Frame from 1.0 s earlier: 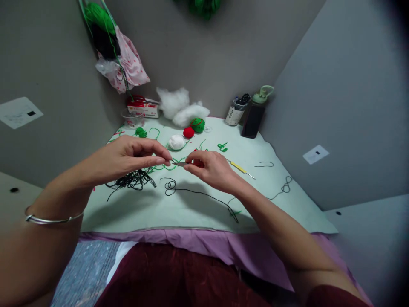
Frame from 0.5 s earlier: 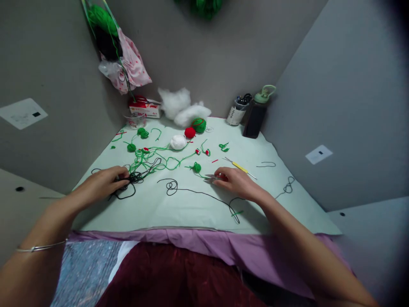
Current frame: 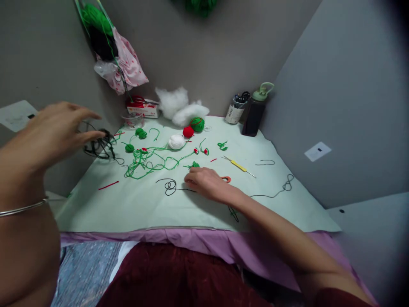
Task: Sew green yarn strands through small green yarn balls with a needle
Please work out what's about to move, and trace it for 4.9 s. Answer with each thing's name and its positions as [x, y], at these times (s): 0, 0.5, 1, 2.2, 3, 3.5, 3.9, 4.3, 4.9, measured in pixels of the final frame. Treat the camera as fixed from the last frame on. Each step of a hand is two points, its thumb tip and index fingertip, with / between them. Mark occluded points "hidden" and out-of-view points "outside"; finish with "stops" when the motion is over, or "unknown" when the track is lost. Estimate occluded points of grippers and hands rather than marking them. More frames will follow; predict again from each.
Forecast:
tangled black yarn bundle: [100, 145] [109, 154] stops
long black yarn strand: [233, 211] [170, 189] [213, 195] stops
left hand: [110, 126]/[98, 121] [170, 136]/[169, 138] [201, 151]/[199, 151] [200, 162]/[196, 164] [194, 159]/[190, 160] [195, 156]/[193, 159] [196, 157]/[194, 160] [199, 158]/[197, 162] [187, 146]/[195, 152]
right hand: [188, 181]/[189, 186] [167, 178]/[166, 180] [200, 153]/[201, 157] [199, 162]/[200, 164] [197, 162]/[198, 164] [200, 160]/[199, 162] [199, 155]/[201, 161] [200, 154]/[201, 158] [192, 163]/[190, 161]

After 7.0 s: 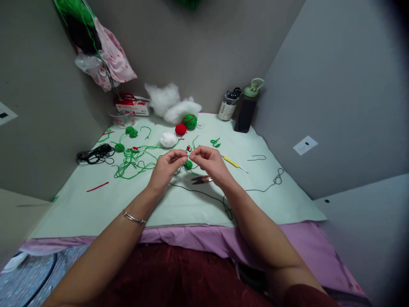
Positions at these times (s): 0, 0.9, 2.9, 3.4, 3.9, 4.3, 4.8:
long black yarn strand: [206, 194] [207, 195] [244, 160] [216, 157] [229, 158] [220, 158] [226, 151]
thin dark thread: hidden hidden [169, 162] [107, 175] [154, 177] [165, 175] [114, 173]
left hand: [188, 158]/[187, 157] [167, 147]/[166, 148] [117, 167]/[114, 170] [188, 163]/[188, 157] unknown
right hand: [189, 156]/[191, 159] [194, 153]/[197, 157] [237, 151]/[238, 155] [207, 157]/[208, 160] [221, 159]/[222, 161] [213, 160]/[215, 162] [211, 156]/[213, 159]

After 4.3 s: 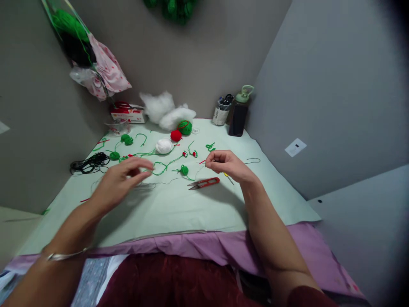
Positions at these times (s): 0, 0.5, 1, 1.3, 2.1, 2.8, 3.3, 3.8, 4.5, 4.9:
long black yarn strand: [214, 163] [219, 156] [216, 157] [212, 159] [210, 161] [210, 161] [211, 161] [222, 194] [212, 199] [212, 199]
thin dark thread: [160, 182] [109, 182] [107, 186] [108, 185] [109, 185] [109, 185] [111, 185] [105, 185] stops
left hand: [153, 175]/[152, 173] [192, 161]/[191, 169] [194, 163]/[192, 163] [196, 164]/[194, 162] [194, 164]/[193, 166] [190, 160]/[191, 163] [189, 157]/[186, 161] [166, 156]/[164, 159] [181, 160]/[186, 162] [190, 169]/[190, 178]
right hand: [207, 166]/[209, 168] [205, 162]/[207, 164] [200, 164]/[202, 165] [200, 167]/[200, 167] [198, 169]/[198, 168] [196, 165]/[198, 167] [197, 165]/[199, 168] [215, 188]/[214, 187] [191, 160]/[192, 164] [192, 161]/[194, 163]

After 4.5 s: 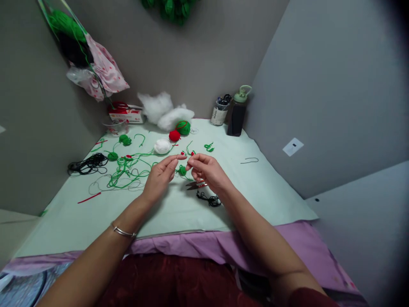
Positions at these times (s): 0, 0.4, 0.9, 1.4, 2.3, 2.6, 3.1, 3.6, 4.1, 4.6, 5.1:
long black yarn strand: [210, 199] [209, 199] [209, 198] [209, 199] [209, 198] [209, 199] [211, 199] [205, 203] [216, 200] [215, 200] [237, 195]
left hand: [179, 160]/[184, 162] [187, 169]/[188, 178] [190, 175]/[191, 182] [185, 166]/[185, 165] [183, 168]/[184, 168] [184, 169]/[184, 168] [167, 153]/[167, 155] [153, 147]/[149, 150] [99, 143]/[99, 145] [174, 176]/[172, 180] [118, 157]/[117, 161]
right hand: [188, 160]/[190, 163] [189, 161]/[192, 163] [188, 164]/[192, 166] [185, 166]/[192, 168] [182, 170]/[186, 176] [182, 172]/[186, 178] [185, 167]/[181, 171] [178, 187]/[178, 190] [218, 173]/[218, 182] [199, 173]/[200, 181] [226, 176]/[227, 184]

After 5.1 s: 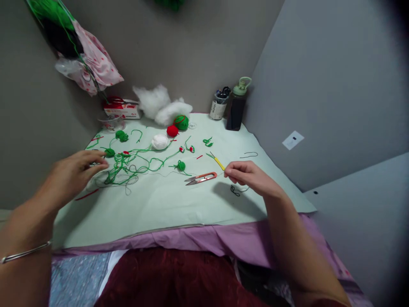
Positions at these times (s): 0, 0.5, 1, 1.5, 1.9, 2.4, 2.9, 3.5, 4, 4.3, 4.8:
long black yarn strand: [236, 189] [222, 190] [253, 173] [227, 173] [207, 177] [225, 175] [241, 181] [196, 187] [194, 181] [192, 183] [187, 182]
left hand: [113, 153]/[113, 157] [180, 176]/[178, 181] [76, 160]/[72, 163] [132, 159]/[128, 161] [181, 175]/[179, 179] [174, 171]/[172, 173] [175, 172]/[172, 174] [186, 187]/[188, 189] [189, 193]/[191, 194] [183, 186]/[185, 188] [173, 174]/[172, 176]
right hand: [226, 171]/[226, 179] [194, 171]/[197, 180] [244, 166]/[245, 173] [222, 155]/[210, 163] [202, 159]/[189, 165] [221, 171]/[213, 166] [233, 168]/[230, 169] [183, 174]/[182, 175] [193, 167]/[193, 172] [196, 166]/[195, 170] [191, 169]/[191, 170]

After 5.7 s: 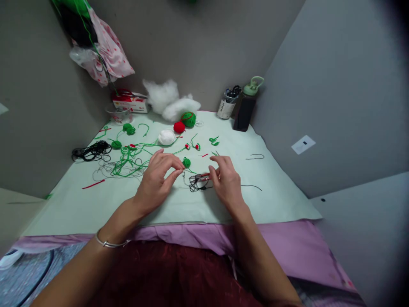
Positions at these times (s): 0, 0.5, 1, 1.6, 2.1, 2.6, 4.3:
long black yarn strand: [199, 182] [193, 184] [191, 186] [191, 188] [203, 191] [227, 198] [229, 177]
left hand: [181, 170]/[182, 174] [181, 168]/[178, 171] [187, 173]/[185, 175] [187, 173]/[185, 175] [131, 139]/[117, 141] [156, 150]/[155, 155] unknown
right hand: [209, 168]/[207, 162] [192, 171]/[192, 176] [188, 174]/[189, 181] [185, 176]/[189, 185] [208, 188]/[209, 196] [211, 175]/[212, 182] [211, 182]/[211, 189]

